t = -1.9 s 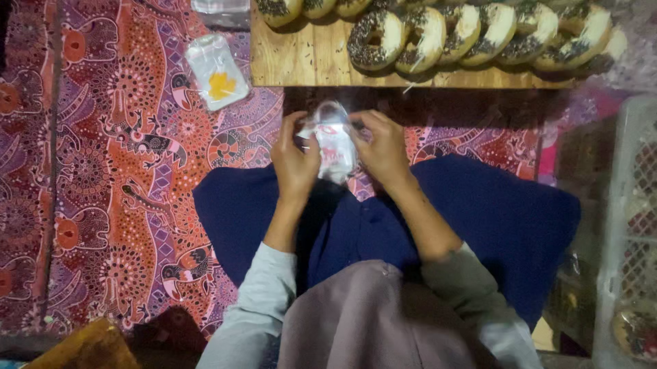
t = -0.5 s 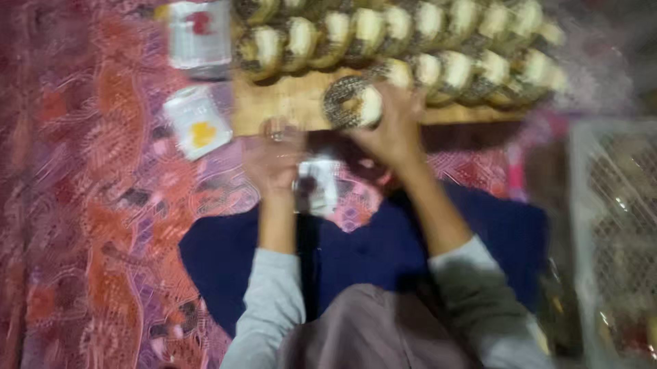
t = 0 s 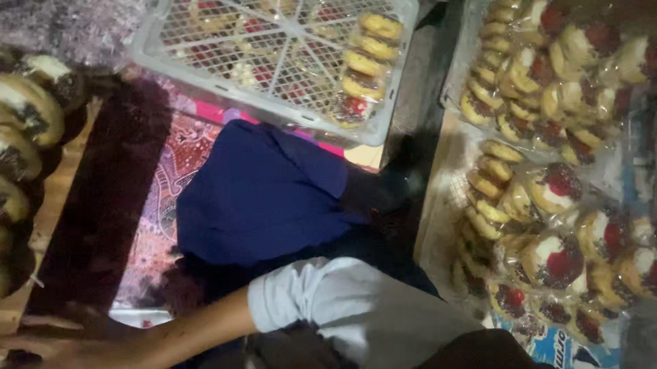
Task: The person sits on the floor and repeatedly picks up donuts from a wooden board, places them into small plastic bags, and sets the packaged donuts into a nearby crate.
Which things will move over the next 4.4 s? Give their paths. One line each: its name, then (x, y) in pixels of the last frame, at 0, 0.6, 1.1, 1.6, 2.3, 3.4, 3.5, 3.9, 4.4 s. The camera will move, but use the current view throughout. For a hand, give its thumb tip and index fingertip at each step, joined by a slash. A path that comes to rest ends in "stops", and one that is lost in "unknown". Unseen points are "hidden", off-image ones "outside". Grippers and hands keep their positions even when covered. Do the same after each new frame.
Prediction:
chocolate sprinkle and cream donut: (79, 275) (105, 301) outside outside outside outside outside (140, 366) (182, 226)
clear plastic bag with red logo: (81, 328) (99, 300) outside outside outside outside outside outside (181, 226)
clear plastic bag with red logo: hidden hidden (126, 318) (126, 318) (126, 318) (126, 318) (126, 318) (126, 318) (161, 267)
left hand: (118, 304)/(132, 280) (165, 316)/(146, 317) outside outside outside outside outside outside (149, 265)/(145, 260)
right hand: (123, 321)/(83, 295) (112, 309)/(86, 281) outside outside (148, 348)/(134, 342) outside outside (159, 327)/(156, 317) (182, 212)/(172, 189)

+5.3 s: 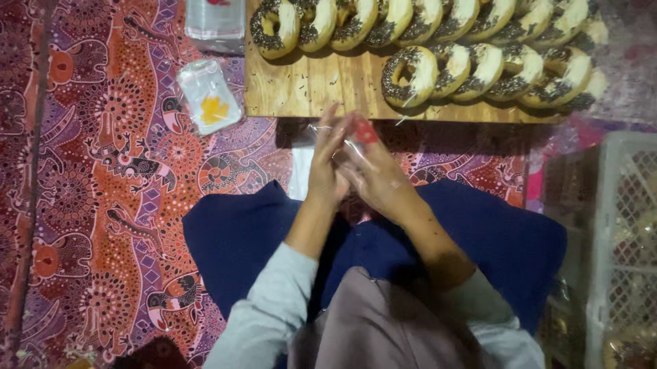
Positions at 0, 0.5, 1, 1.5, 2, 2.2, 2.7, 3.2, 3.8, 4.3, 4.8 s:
chocolate sprinkle and cream donut: (410, 76) (404, 86) (343, 118) (302, 181) (232, 300) (227, 305) (217, 291) (255, 278) (264, 289) (247, 286) (244, 287)
clear plastic bag with red logo: (354, 149) (317, 110) (344, 120) (304, 182) (230, 291) (224, 304) (210, 288) (256, 277) (265, 287) (248, 279) (240, 281)
left hand: (342, 138)/(327, 116) (291, 98)/(308, 92) (331, 139)/(349, 117) (342, 236)/(322, 195) (229, 254)/(234, 250) (234, 253)/(235, 244) (211, 267)/(218, 256) (239, 257)/(250, 246) (249, 255)/(255, 256) (233, 250)/(239, 251) (228, 251)/(234, 251)
right hand: (354, 172)/(346, 145) (397, 119)/(426, 62) (329, 147)/(368, 99) (316, 195)/(326, 142) (244, 279)/(248, 271) (236, 270)/(224, 258) (296, 254)/(290, 216) (286, 228)/(273, 233) (296, 247)/(295, 246) (299, 212)/(289, 208) (318, 207)/(314, 187)

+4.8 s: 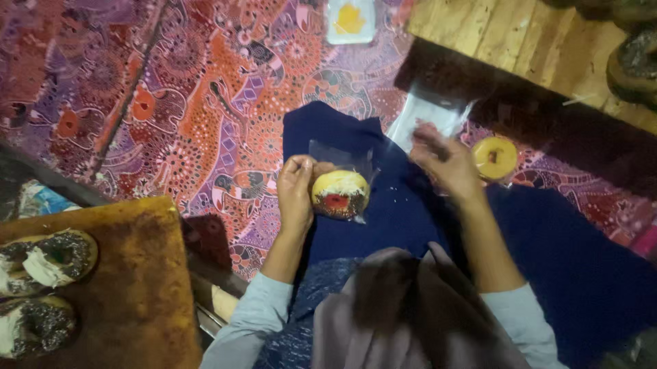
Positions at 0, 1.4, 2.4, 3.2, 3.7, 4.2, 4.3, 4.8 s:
chocolate sprinkle and cream donut: (341, 195) (491, 157) (483, 161) (499, 153) stops
clear plastic bag with red logo: (341, 187) (490, 157) (483, 162) (498, 154) stops
clear plastic bag with red logo: (428, 121) (430, 132) (421, 135) (428, 130) (449, 117) (447, 115) (449, 118) (410, 28)
left hand: (308, 159)/(313, 162) (418, 110)/(428, 88) (390, 105)/(389, 101) (429, 89)/(425, 90) (439, 89)/(441, 72) (423, 69)/(424, 59) (442, 79)/(448, 67) (396, 16)/outside
right hand: (415, 152)/(418, 131) (515, 150)/(514, 152) (506, 135)/(512, 128) (461, 121)/(477, 97) (468, 87)/(469, 80) (457, 96)/(458, 77) (441, 113)/(450, 78) (450, 10)/(451, 12)

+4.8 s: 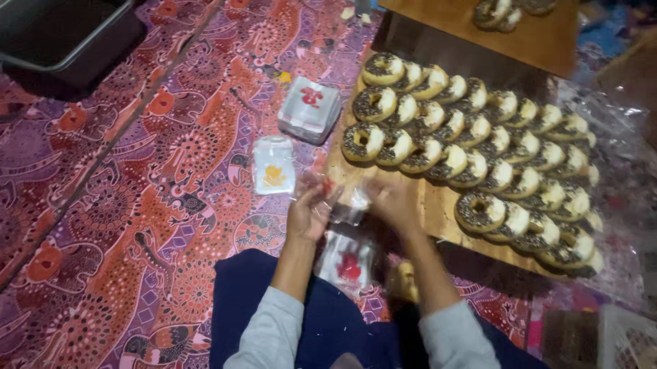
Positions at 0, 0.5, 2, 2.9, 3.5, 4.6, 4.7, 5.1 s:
chocolate sprinkle and cream donut: (407, 280) (407, 280) (407, 280) (407, 280) (407, 280) hidden hidden outside
chocolate sprinkle and cream donut: (362, 142) (359, 171) (276, 341) (276, 314) (282, 302) (423, 284) (453, 295) outside
clear plastic bag with red logo: (407, 280) (407, 280) (407, 280) (407, 280) (407, 280) hidden hidden outside
clear plastic bag with red logo: (331, 198) (281, 177) (263, 354) (273, 319) (285, 311) (439, 286) (477, 299) outside
left hand: (320, 185)/(312, 166) (263, 179)/(287, 170) (267, 297)/(272, 290) (244, 291)/(252, 270) (250, 313)/(253, 323) (384, 270)/(381, 271) (395, 276)/(399, 278) (400, 297)/(394, 301)
right hand: (357, 182)/(359, 181) (355, 194)/(386, 161) (286, 319)/(284, 311) (312, 304)/(305, 283) (308, 283)/(317, 291) (410, 278)/(410, 277) (424, 281)/(424, 275) outside

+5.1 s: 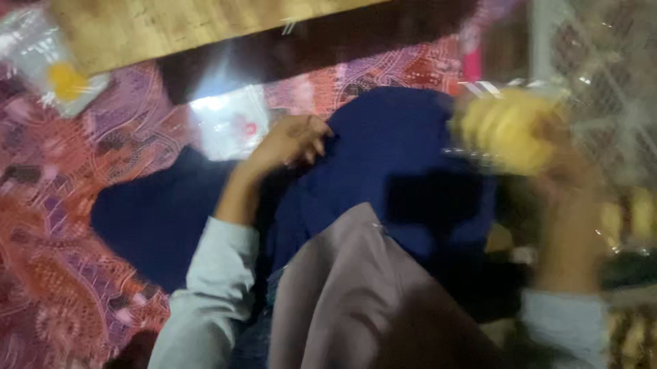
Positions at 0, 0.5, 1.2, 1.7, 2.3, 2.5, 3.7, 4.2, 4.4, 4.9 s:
chocolate sprinkle and cream donut: (472, 125) (510, 142) (566, 167) (574, 168) (572, 175) stops
chocolate sprinkle and cream donut: (493, 128) hidden hidden (622, 152) (617, 169) stops
chocolate sprinkle and cream donut: (524, 131) (547, 139) hidden hidden outside outside hidden hidden hidden hidden
chocolate sprinkle and cream donut: outside outside outside outside outside outside outside outside (327, 1) (238, 19)
clear plastic bag with red logo: (472, 125) (510, 142) (566, 167) (578, 167) (576, 174) stops
clear plastic bag with red logo: (493, 128) hidden hidden (621, 152) (617, 169) stops
clear plastic bag with red logo: (524, 131) (547, 139) hidden hidden outside outside hidden hidden hidden hidden
clear plastic bag with red logo: (232, 123) (216, 130) (272, 123) (322, 132) (366, 131) (318, 131) (303, 70) (223, 49) (206, 44) (235, 25)
left hand: (302, 122)/(301, 129) (197, 112)/(192, 102) (250, 109)/(252, 102) (294, 130)/(299, 119) (338, 148)/(354, 127) (308, 119)/(306, 83) (287, 68)/(258, 39) (179, 25)/(201, 18) (164, 35)/(190, 18) (268, 63)/(200, 38)
right hand: (485, 138)/(496, 122) (533, 137)/(570, 140) (546, 138)/(566, 139) (596, 142)/(650, 127) (370, 126)/(380, 91) (336, 112)/(334, 102) (300, 94)/(284, 56) outside (329, 51)/outside (242, 61)/outside

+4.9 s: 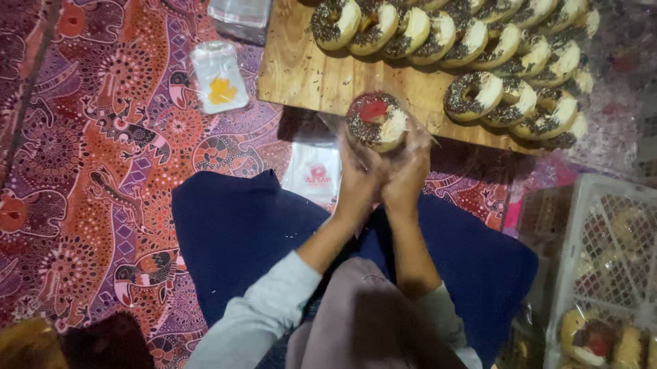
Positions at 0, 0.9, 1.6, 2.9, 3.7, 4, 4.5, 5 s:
chocolate sprinkle and cream donut: (377, 121) (247, 265) (252, 231) (258, 233) (394, 182) (390, 187) stops
chocolate sprinkle and cream donut: (336, 23) hidden hidden hidden hidden hidden hidden (343, 36)
clear plastic bag with red logo: (377, 125) (251, 252) (256, 229) (258, 233) (394, 183) (390, 187) stops
clear plastic bag with red logo: (314, 173) (314, 173) (314, 173) (314, 173) (331, 173) (327, 165) (329, 141) (268, 104)
left hand: (382, 153)/(342, 121) (228, 228)/(233, 221) (237, 248)/(227, 230) (229, 241)/(234, 248) (324, 164)/(327, 160) (321, 147)/(310, 124) (315, 149)/(295, 121) (248, 92)/(252, 86)
right hand: (363, 145)/(404, 113) (247, 251)/(247, 243) (277, 249)/(274, 208) (284, 214)/(294, 223) (358, 156)/(374, 153) (337, 154)/(340, 147) (323, 157)/(322, 123) (342, 64)/(352, 5)

